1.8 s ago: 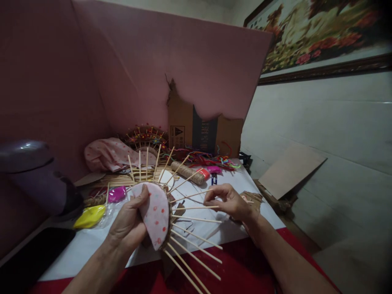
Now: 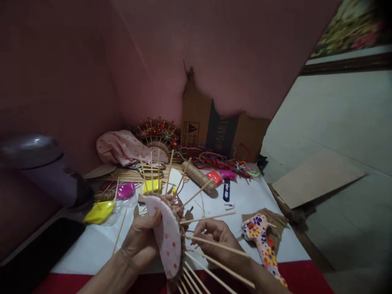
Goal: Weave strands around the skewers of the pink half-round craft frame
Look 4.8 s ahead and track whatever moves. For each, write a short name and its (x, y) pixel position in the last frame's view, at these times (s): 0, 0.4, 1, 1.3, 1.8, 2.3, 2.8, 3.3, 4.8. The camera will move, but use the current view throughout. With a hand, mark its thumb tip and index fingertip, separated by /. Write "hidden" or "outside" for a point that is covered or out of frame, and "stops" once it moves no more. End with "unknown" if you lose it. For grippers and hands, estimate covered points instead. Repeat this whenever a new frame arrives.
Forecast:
pink half-round craft frame with skewers: (168, 234) (172, 227) (179, 214) (176, 215) (172, 220) (172, 220) (172, 219) (169, 218) (156, 204)
jute twine strand: (192, 240) (191, 236) (201, 210) (197, 215) (192, 225) (193, 229) (192, 231) (190, 230) (206, 221)
left hand: (167, 211)/(167, 204) (168, 199)/(173, 200) (179, 202)/(181, 195) (177, 203)/(181, 197) (176, 204)/(184, 199) (178, 212)/(183, 204) (178, 212)/(184, 208) (177, 210)/(181, 203) (166, 200)/(164, 194)
right hand: (195, 238)/(197, 241) (193, 238)/(196, 246) (195, 220)/(192, 223) (194, 221)/(198, 232) (194, 227)/(201, 242) (195, 231)/(198, 248) (194, 232)/(198, 251) (196, 231)/(201, 247) (212, 226)/(219, 240)

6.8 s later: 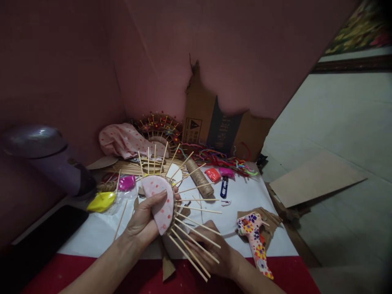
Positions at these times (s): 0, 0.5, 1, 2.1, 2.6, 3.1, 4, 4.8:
pink half-round craft frame with skewers: (161, 203) (162, 203) (168, 205) (166, 205) (158, 201) (160, 201) (156, 195) (148, 191)
jute twine strand: (187, 234) (185, 225) (187, 220) (186, 221) (188, 222) (186, 228) (188, 221) (201, 220)
left hand: (167, 195)/(171, 188) (168, 196)/(174, 190) (175, 207)/(182, 190) (175, 206)/(180, 189) (168, 199)/(171, 185) (170, 201)/(173, 187) (167, 198)/(166, 184) (161, 192)/(158, 181)
right hand: (189, 246)/(189, 252) (191, 237)/(183, 228) (194, 234)/(181, 216) (193, 234)/(180, 216) (192, 230)/(188, 230) (190, 243)/(180, 238) (195, 226)/(192, 232) (208, 222)/(210, 227)

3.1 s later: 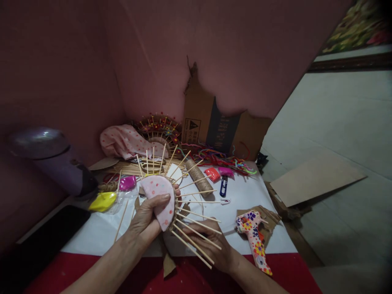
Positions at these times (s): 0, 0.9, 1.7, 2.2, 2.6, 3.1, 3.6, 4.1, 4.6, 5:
pink half-round craft frame with skewers: (160, 200) (157, 195) (148, 190) (151, 192) (158, 194) (157, 192) (144, 186) (142, 187) (147, 189) (159, 195)
jute twine strand: (186, 226) (188, 219) (201, 218) (198, 211) (182, 226) (181, 228) (201, 215) (196, 225) (196, 222) (185, 237)
left hand: (170, 199)/(173, 186) (167, 197)/(166, 184) (161, 191)/(158, 181) (160, 192)/(161, 181) (166, 192)/(166, 185) (165, 190)/(168, 187) (154, 184)/(155, 180) (154, 185)/(152, 180) (156, 185)/(157, 182) (166, 190)/(171, 188)
right hand: (189, 240)/(180, 236) (194, 224)/(192, 230) (207, 220)/(209, 224) (200, 214)/(201, 221) (192, 235)/(183, 239) (196, 235)/(183, 236) (204, 213)/(208, 223) (202, 226)/(205, 234) (198, 222)/(203, 233) (188, 237)/(192, 248)

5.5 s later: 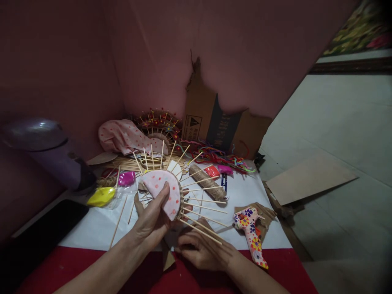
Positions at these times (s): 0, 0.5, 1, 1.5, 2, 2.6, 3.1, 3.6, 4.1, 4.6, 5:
pink half-round craft frame with skewers: (164, 192) (158, 190) (157, 192) (158, 192) (159, 189) (154, 188) (155, 189) (155, 189) (157, 191) (150, 189) (145, 185)
jute twine strand: (177, 245) (175, 227) (180, 220) (177, 222) (185, 216) (188, 211) (189, 209) (188, 210) (184, 213) (193, 209) (211, 194)
left hand: (174, 187)/(168, 182) (166, 184)/(155, 183) (167, 187)/(169, 187) (166, 188)/(165, 182) (174, 194)/(172, 184) (172, 190)/(175, 187) (171, 191)/(171, 190) (172, 190)/(172, 189) (173, 191)/(174, 191) (172, 192)/(171, 193) (166, 189)/(163, 183)
right hand: (179, 250)/(183, 254) (179, 236)/(174, 231) (179, 220)/(180, 216) (177, 222)/(173, 224) (185, 213)/(184, 215) (190, 211)/(191, 210) (190, 211)/(191, 213) (190, 212)/(189, 214) (187, 215)/(184, 218) (194, 212)/(195, 217) (215, 194)/(214, 199)

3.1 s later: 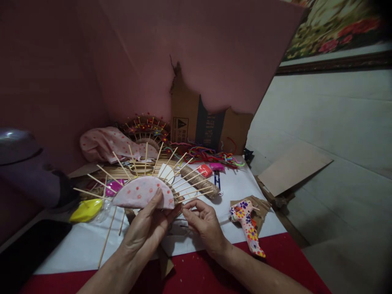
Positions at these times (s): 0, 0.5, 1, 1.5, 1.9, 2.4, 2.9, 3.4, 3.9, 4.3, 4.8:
pink half-round craft frame with skewers: (145, 193) (145, 192) (147, 194) (140, 193) (135, 190) (155, 197) (166, 204) (166, 203) (150, 195) (146, 192) (148, 193)
jute twine strand: (183, 208) (182, 210) (178, 213) (187, 208) (204, 191) (195, 195) (194, 195) (192, 195) (194, 196) (192, 204) (191, 202)
left hand: (163, 193)/(163, 191) (164, 192)/(164, 191) (165, 193)/(166, 193) (164, 194)/(163, 195) (157, 192)/(154, 187) (169, 198)/(168, 194) (181, 207)/(183, 202) (180, 207)/(179, 200) (166, 197)/(165, 191) (162, 195)/(161, 189) (165, 196)/(165, 191)
right hand: (183, 210)/(186, 213) (184, 211)/(184, 214) (181, 215)/(179, 219) (188, 210)/(190, 216) (207, 189)/(208, 195) (197, 194)/(197, 198) unknown

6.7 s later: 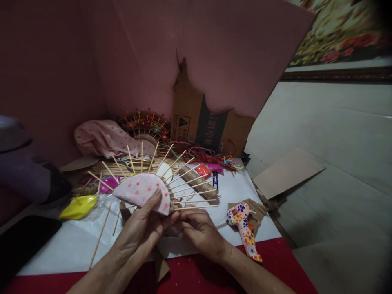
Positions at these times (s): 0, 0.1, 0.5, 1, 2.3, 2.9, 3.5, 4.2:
pink half-round craft frame with skewers: (145, 192) (145, 192) (150, 193) (143, 191) (155, 195) (169, 204) (169, 204) (159, 196)
jute twine strand: (180, 216) (180, 211) (182, 210) (197, 202) (203, 191) (199, 189) (197, 190) (204, 190)
left hand: (164, 196)/(161, 192) (165, 196)/(163, 192) (166, 197)/(163, 193) (162, 194)/(162, 191) (170, 199)/(168, 194) (182, 210)/(184, 207) (184, 210)/(180, 197) (170, 202)/(171, 194)
right hand: (177, 224)/(173, 220) (180, 220)/(177, 210) (182, 217)/(183, 222) (202, 202)/(204, 210) (206, 190)/(208, 195) (202, 190)/(203, 196) (199, 189)/(200, 196) (208, 188)/(208, 193)

